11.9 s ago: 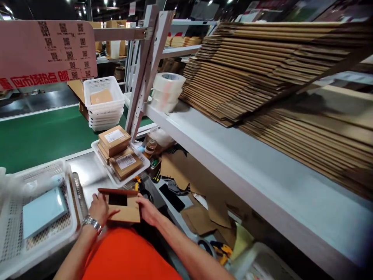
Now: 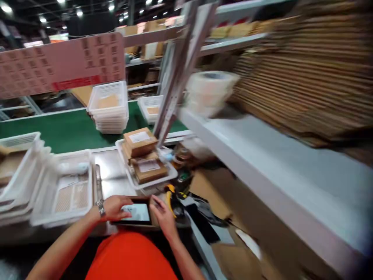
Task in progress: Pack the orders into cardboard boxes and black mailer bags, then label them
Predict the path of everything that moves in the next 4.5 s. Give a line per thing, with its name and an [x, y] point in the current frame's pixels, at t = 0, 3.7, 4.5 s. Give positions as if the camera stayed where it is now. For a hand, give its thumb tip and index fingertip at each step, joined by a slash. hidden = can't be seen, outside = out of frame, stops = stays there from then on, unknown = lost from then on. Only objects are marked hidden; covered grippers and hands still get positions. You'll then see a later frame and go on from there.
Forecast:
light blue product box: [135, 212] [87, 206] [87, 206]
small round item in clear plastic bag: [75, 168] hidden [126, 200]

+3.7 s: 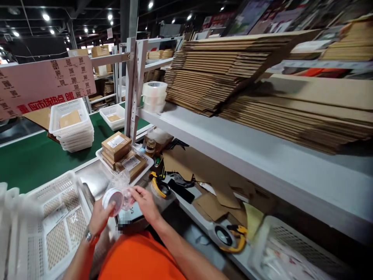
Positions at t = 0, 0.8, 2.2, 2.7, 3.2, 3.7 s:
small round item in clear plastic bag: hidden [133, 203] [127, 215] [127, 210] hidden hidden

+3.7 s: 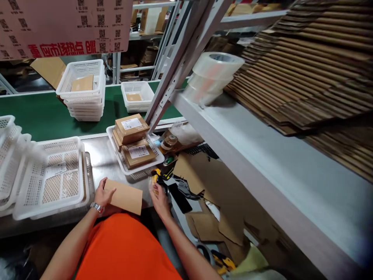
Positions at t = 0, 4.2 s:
brown cardboard box: [124, 196] [107, 191]
left hand: [114, 188]/[107, 178] [88, 206]/[83, 219]
right hand: [148, 189]/[150, 182] [114, 175]/[115, 171]

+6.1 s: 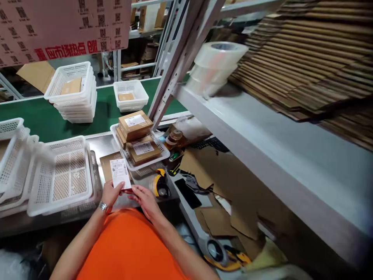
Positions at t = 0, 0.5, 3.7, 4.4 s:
white shipping label: [120, 173] [125, 176] [117, 168] [117, 165]
right hand: [131, 186]/[128, 188] [136, 188]/[133, 189] [123, 166]/[125, 165] [107, 181]/[116, 164]

